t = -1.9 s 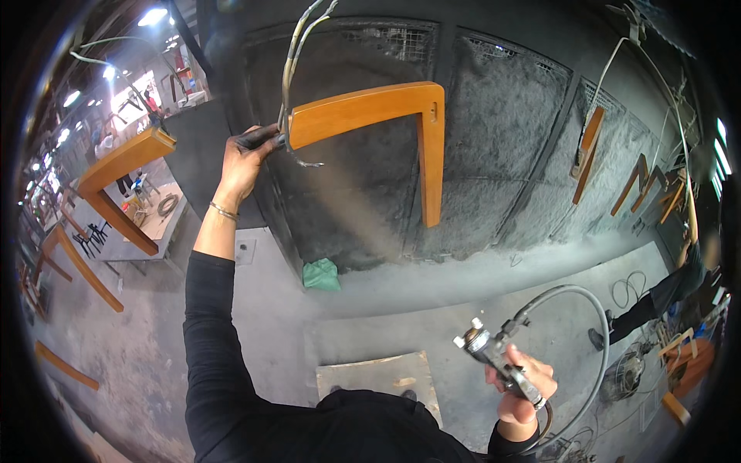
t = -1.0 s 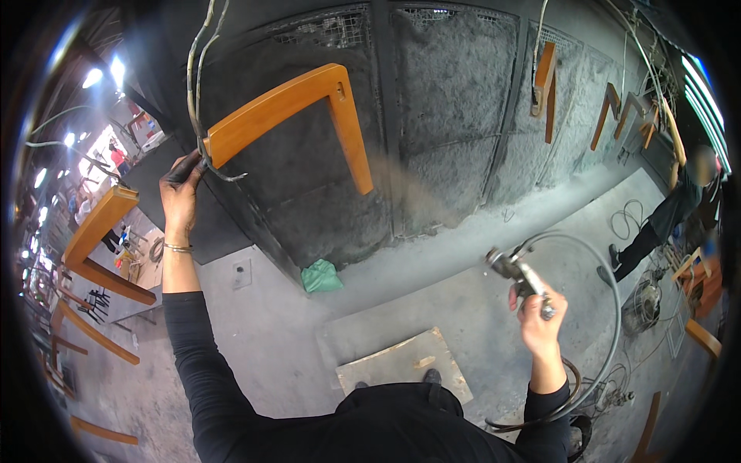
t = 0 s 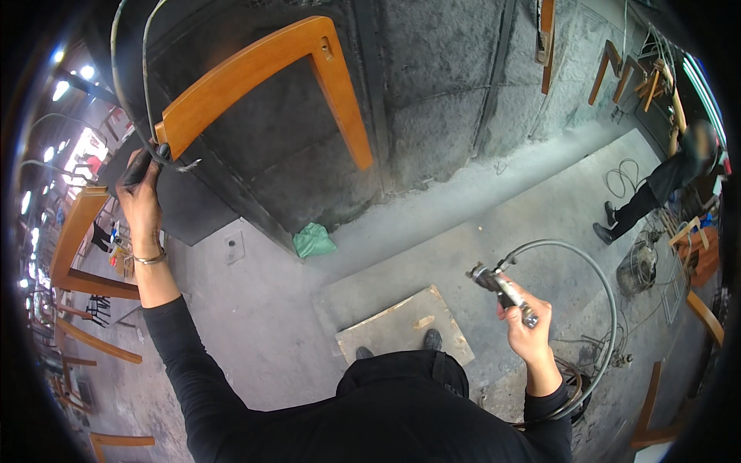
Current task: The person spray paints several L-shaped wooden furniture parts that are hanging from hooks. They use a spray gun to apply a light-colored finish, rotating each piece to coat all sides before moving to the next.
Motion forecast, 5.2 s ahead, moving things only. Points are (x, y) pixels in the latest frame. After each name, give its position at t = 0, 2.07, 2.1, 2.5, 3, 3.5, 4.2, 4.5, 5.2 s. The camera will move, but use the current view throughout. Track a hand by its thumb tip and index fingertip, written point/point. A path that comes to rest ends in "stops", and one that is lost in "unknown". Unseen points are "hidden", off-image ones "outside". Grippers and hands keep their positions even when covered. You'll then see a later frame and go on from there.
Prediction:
metal spray gun with hose: (504, 291) (561, 289) (574, 292) (672, 254) hidden hidden (678, 247) (711, 253) (440, 321)
L-shaped wooden chair part: (278, 51) (273, 68) (273, 66) (264, 56) (264, 60) (258, 65) (345, 47) (367, 47) (303, 90)
left hand: (160, 154)/(157, 141) (177, 147)/(174, 130) (178, 146)/(174, 129) (192, 134)/(187, 118) (209, 131)/(204, 115) (202, 131)/(198, 114) (212, 101)/(210, 90) (216, 98)/(218, 85) (350, 305)/(356, 306)
right hand: (503, 309)/(504, 282) (563, 339)/(563, 275) (584, 347)/(576, 275) unknown

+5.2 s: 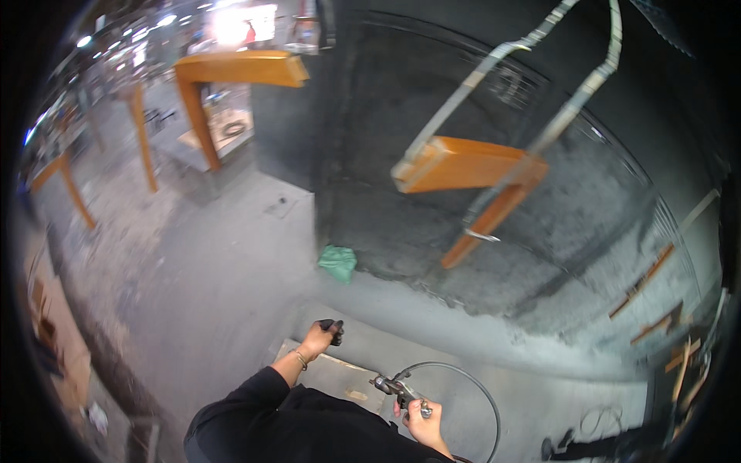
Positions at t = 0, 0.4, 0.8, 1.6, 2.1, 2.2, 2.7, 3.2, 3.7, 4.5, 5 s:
metal spray gun with hose: (402, 392) (368, 375) (325, 360) (242, 325) (237, 323) (237, 323) (233, 317) (229, 320) (232, 322) stops
left hand: (339, 324)/(342, 330) (303, 335)/(306, 333) (279, 311)/(285, 311) (228, 290)/(231, 293) (229, 296)/(229, 298) (228, 294)/(227, 297) (231, 292)/(233, 292) (234, 299)/(235, 300) (238, 299)/(237, 300) (235, 297)/(236, 297) (233, 295)/(235, 298)
right hand: (410, 397)/(396, 402) (375, 381)/(366, 374) (330, 365)/(325, 360) (241, 327)/(249, 328) (233, 327)/(245, 325) (233, 327)/(243, 325) (229, 319)/(240, 319) (225, 323)/(237, 321) (229, 325)/(240, 324) (233, 324)/(243, 321) (243, 328)/(237, 340)

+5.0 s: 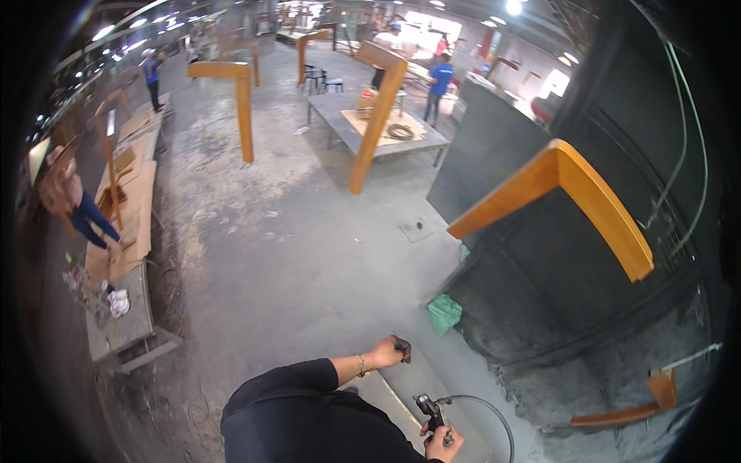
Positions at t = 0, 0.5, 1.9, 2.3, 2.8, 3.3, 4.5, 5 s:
metal spray gun with hose: (434, 417) (429, 414) (432, 409) (440, 418) (464, 431) (479, 445) (483, 454) (480, 446)
left hand: (401, 355)/(404, 359) (403, 353)/(406, 358) (402, 349)/(406, 347) (416, 352)/(420, 354) (434, 365)/(435, 369) (440, 357)/(447, 356) (458, 378)/(450, 392) (451, 372)/(448, 380)
right hand: (440, 424)/(427, 431) (438, 420)/(423, 428) (427, 413)/(434, 403) (434, 420)/(442, 411) (460, 434)/(465, 424) (481, 449)/(475, 440) (492, 461)/(473, 455) (489, 454)/(472, 444)

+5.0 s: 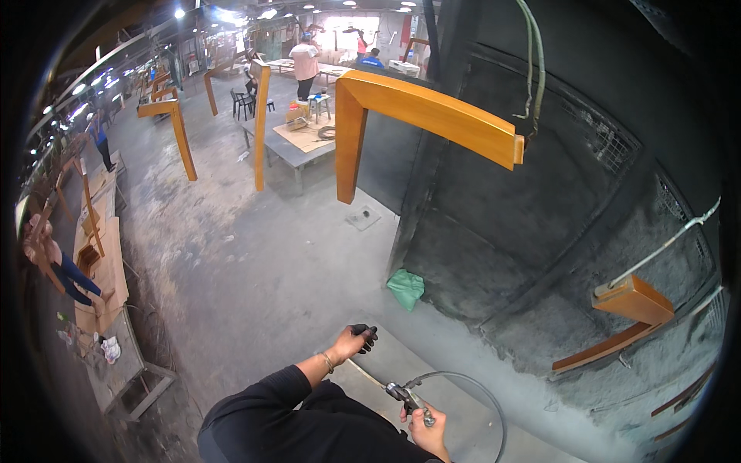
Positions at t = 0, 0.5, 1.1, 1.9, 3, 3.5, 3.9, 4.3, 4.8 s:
metal spray gun with hose: (409, 400) (380, 380) (410, 367) (420, 438) (438, 426) (426, 431) (417, 432) (355, 360) outside
L-shaped wooden chair part: (394, 100) (394, 100) (395, 104) (397, 102) (393, 102) (390, 103) (391, 104) (391, 104) (402, 82)
left hand: (373, 329)/(375, 339) (332, 321)/(338, 320) (358, 153)/(360, 134) (373, 126)/(375, 147) (369, 128)/(373, 150) (368, 130)/(372, 151) (367, 132)/(372, 153) (369, 133)/(375, 155) (360, 146)/(373, 119)
right hand: (416, 407)/(405, 400) (383, 386)/(379, 379) (408, 382)/(407, 371) outside/(455, 449) (379, 456)/(471, 428) (360, 462)/(461, 439) outside/(454, 438) (298, 392)/(389, 364) outside

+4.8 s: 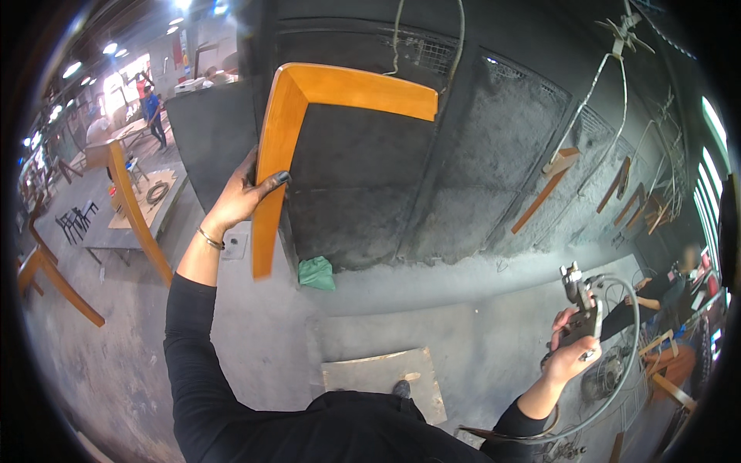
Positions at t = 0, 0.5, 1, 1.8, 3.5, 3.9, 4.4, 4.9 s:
metal spray gun with hose: (581, 308) (625, 247) (610, 177) (629, 185) (535, 323) (574, 300) (534, 314) (505, 331)
L-shaped wooden chair part: (322, 84) (328, 116) (325, 115) (333, 112) (368, 85) (373, 85) (390, 85) (389, 82)
left hand: (283, 174)/(273, 140) (265, 170)/(262, 142) (263, 163)/(264, 141) (272, 158)/(269, 130) (324, 162)/(324, 141) (330, 149)/(331, 141) (329, 129)/(352, 147) (333, 128)/(348, 140)
right hand: (596, 343)/(586, 294) (673, 264)/(619, 222) (646, 164)/(603, 194) (655, 182)/(626, 195) (544, 355)/(546, 308) (571, 318)/(574, 293) (544, 370)/(530, 312) (516, 378)/(506, 328)

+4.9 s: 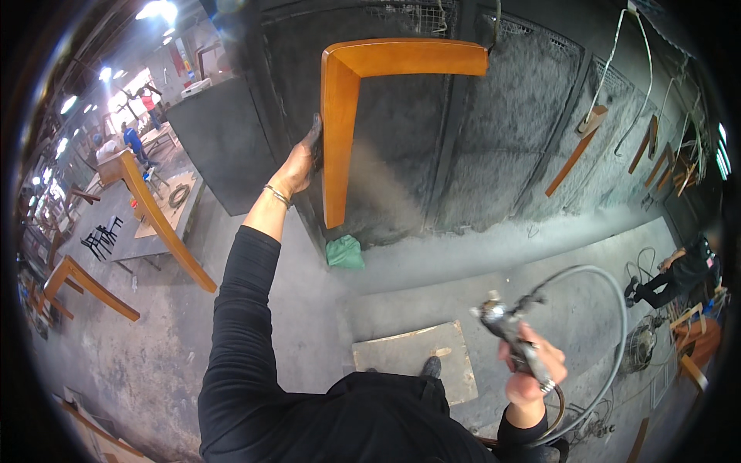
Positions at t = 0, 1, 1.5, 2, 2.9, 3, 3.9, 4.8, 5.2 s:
metal spray gun with hose: (511, 336) (495, 365) (612, 379) (511, 353) (614, 346) (607, 339) (566, 303) (611, 245) (532, 278)
L-shaped wooden chair part: (370, 58) (424, 56) (457, 60) (442, 59) (464, 51) (449, 55) (374, 55) (413, 51) (415, 48)
left hand: (315, 117)/(340, 126) (385, 126)/(399, 127) (434, 131)/(436, 109) (423, 120)/(421, 98) (498, 120)/(481, 100) (497, 118)/(480, 103) (238, 104)/(235, 93) (299, 101)/(298, 84) (303, 94)/(300, 81)
right hand: (517, 393)/(515, 329) (485, 391)/(503, 357) outside/(626, 365) (490, 378)/(517, 342) (622, 371)/(617, 334) (616, 359)/(605, 331) (579, 309)/(563, 299) (627, 288)/(618, 227) (558, 325)/(541, 258)

